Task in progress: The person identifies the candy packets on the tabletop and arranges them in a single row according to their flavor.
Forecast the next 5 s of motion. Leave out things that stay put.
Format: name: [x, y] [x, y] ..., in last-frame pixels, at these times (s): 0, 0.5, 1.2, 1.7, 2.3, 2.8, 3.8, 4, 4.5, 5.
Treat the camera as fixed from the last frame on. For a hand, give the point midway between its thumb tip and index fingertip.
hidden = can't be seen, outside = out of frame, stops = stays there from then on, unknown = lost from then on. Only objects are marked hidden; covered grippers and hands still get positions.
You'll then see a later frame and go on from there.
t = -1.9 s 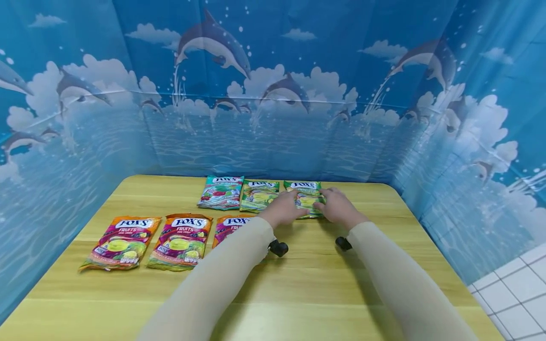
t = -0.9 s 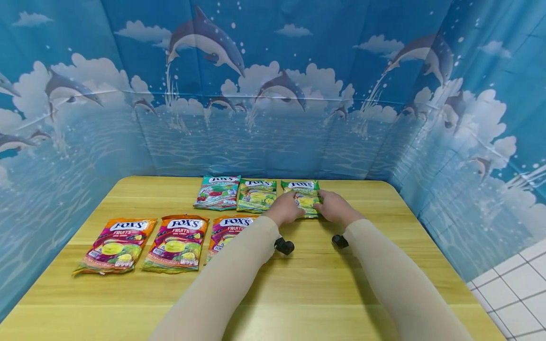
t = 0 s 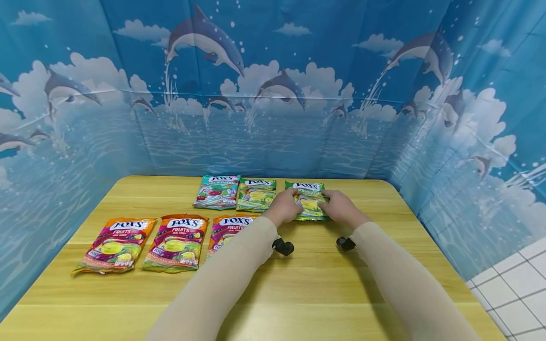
green Fox's candy packet: [307, 202] [308, 200] [306, 209] [300, 220] [294, 232] [292, 238] stops
left hand: [309, 198] [309, 197] [306, 204] [300, 213] [295, 225] [291, 231] [291, 235] stops
right hand: [328, 196] [327, 195] [325, 203] [318, 212] [312, 223] [309, 228] [308, 232] stops

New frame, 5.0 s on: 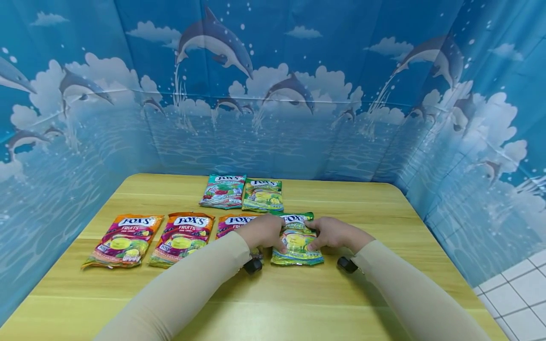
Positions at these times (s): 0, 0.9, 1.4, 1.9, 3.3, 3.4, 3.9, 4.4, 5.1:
left hand: [295, 238] [296, 239] [295, 240] [294, 242] [267, 194] [267, 195] [268, 198] [268, 199] [270, 195]
right hand: [313, 235] [313, 236] [313, 236] [313, 236] [285, 193] [283, 194] [281, 199] stops

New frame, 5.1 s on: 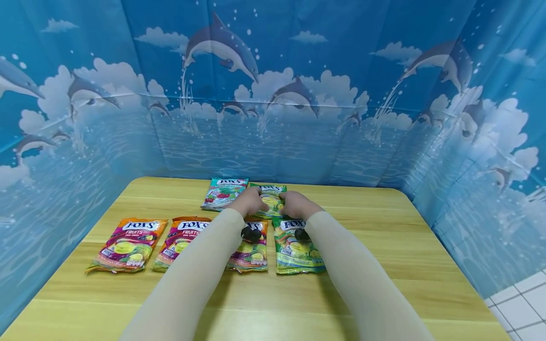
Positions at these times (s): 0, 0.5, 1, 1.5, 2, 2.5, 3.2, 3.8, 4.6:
green Fox's candy packet: [270, 201] [275, 196] [293, 190] [321, 202] [339, 220] [351, 237] [356, 245] stops
left hand: [274, 199] [279, 194] [295, 186] [320, 196] [339, 214] [347, 232] [350, 243] [350, 256] [349, 259]
right hand: [286, 203] [291, 198] [309, 191] [338, 202] [356, 218] [367, 235] [373, 243] stops

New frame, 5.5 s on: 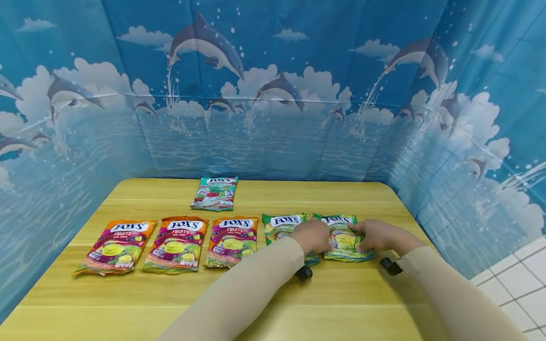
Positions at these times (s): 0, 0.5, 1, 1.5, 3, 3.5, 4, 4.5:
left hand: [336, 252] [336, 252] [336, 251] [336, 252] [337, 251] [336, 252] [302, 204] [227, 185]
right hand: [361, 238] [361, 239] [361, 239] [361, 238] [361, 238] [361, 237] [327, 211] [268, 185]

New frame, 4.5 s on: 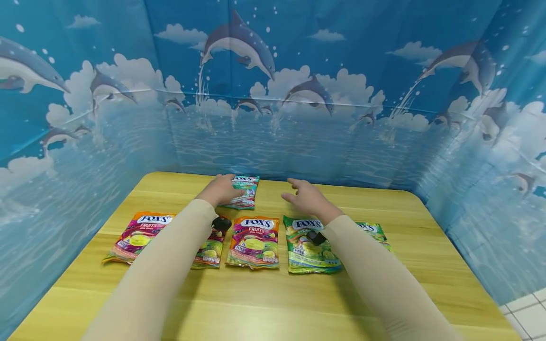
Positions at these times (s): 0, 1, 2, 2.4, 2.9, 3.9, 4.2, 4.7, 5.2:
teal Fox's candy packet: [242, 192] [240, 192] [246, 196] [246, 196] [247, 196] [246, 196] [248, 196] [270, 188] [317, 193]
left hand: [250, 185] [239, 193] [244, 198] unknown
right hand: [293, 187] [259, 191] [263, 197] [263, 198] [263, 198] [262, 198] [265, 197] [289, 188] [337, 191]

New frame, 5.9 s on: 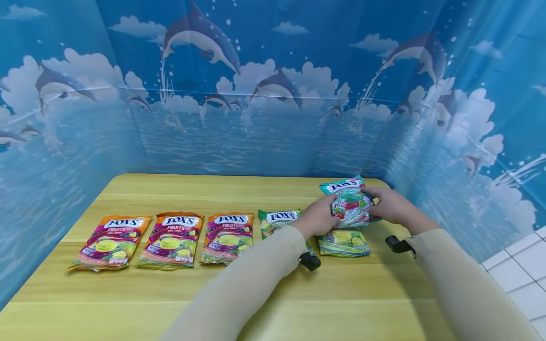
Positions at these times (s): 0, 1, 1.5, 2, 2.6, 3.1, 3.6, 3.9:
teal Fox's candy packet: [351, 203] [384, 231] stops
left hand: [348, 205] [385, 237] [387, 242] stops
right hand: [371, 198] [408, 227] [406, 234] stops

